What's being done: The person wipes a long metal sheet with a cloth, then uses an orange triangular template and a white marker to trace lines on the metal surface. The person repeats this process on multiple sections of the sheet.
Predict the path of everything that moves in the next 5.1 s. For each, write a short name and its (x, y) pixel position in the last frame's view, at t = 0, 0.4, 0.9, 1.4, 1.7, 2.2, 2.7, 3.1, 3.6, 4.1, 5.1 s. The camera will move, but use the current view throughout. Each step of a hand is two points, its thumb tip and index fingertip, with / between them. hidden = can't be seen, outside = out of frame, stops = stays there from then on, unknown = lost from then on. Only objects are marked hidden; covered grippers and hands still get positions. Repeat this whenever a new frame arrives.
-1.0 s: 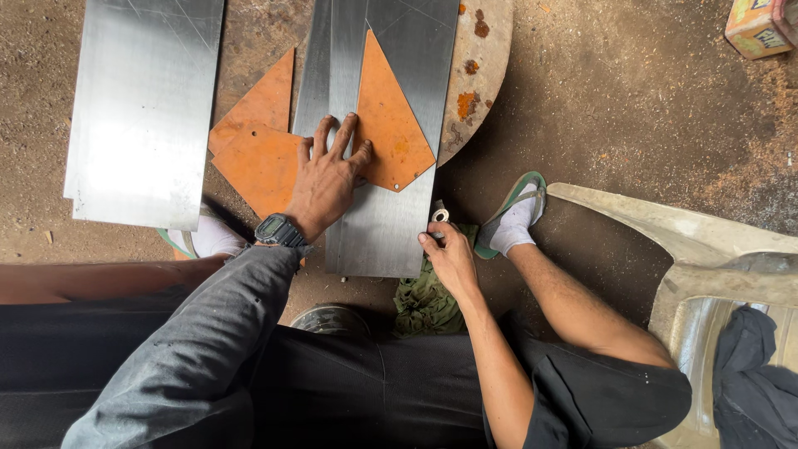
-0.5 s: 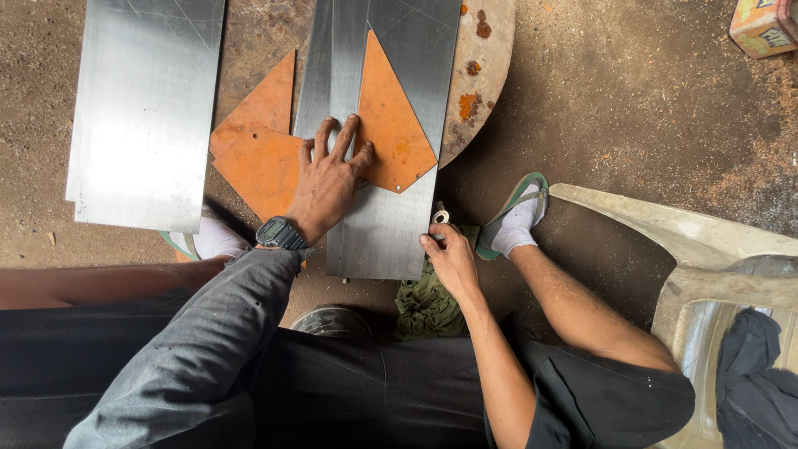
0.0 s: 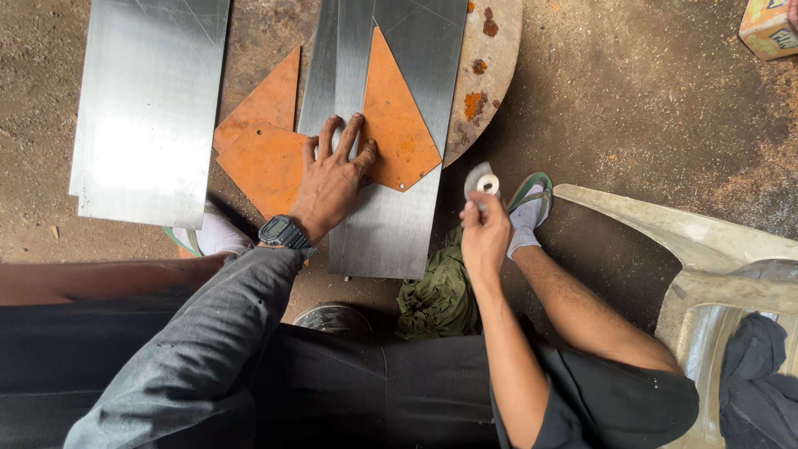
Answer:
broken grinding disc piece with metal hub: (485, 185) (480, 145) (469, 149) (466, 149) (466, 149) (468, 151) stops
left hand: (358, 175)/(372, 148) (351, 152)/(375, 146) (360, 154)/(373, 134) (360, 154)/(372, 133) (358, 157)/(372, 132) (359, 159)/(372, 133) (360, 158)/(372, 132) (358, 158)/(373, 131) (358, 152)/(373, 132) (359, 153)/(376, 129) (359, 156)/(370, 133)
right hand: (466, 209)/(466, 201) (449, 178)/(461, 153) (435, 176)/(445, 161) stops

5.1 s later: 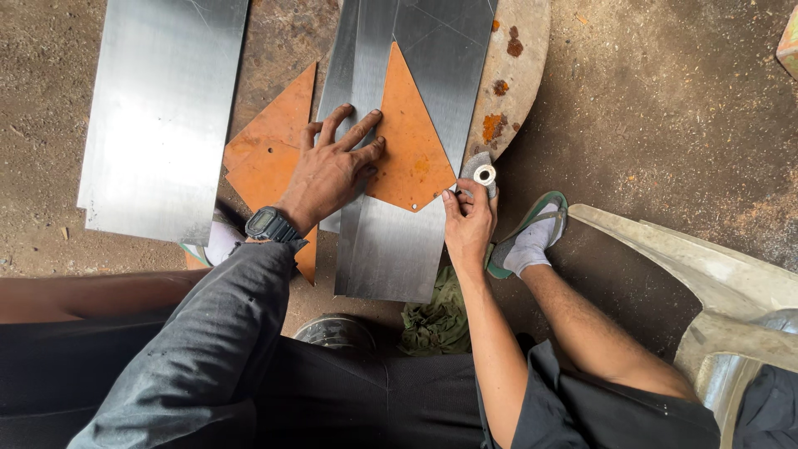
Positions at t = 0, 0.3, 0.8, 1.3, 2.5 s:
right hand: (445, 193)/(458, 183) (444, 193)/(457, 183) (478, 194)/(476, 176) (449, 202)/(462, 183) (447, 189)/(457, 174)

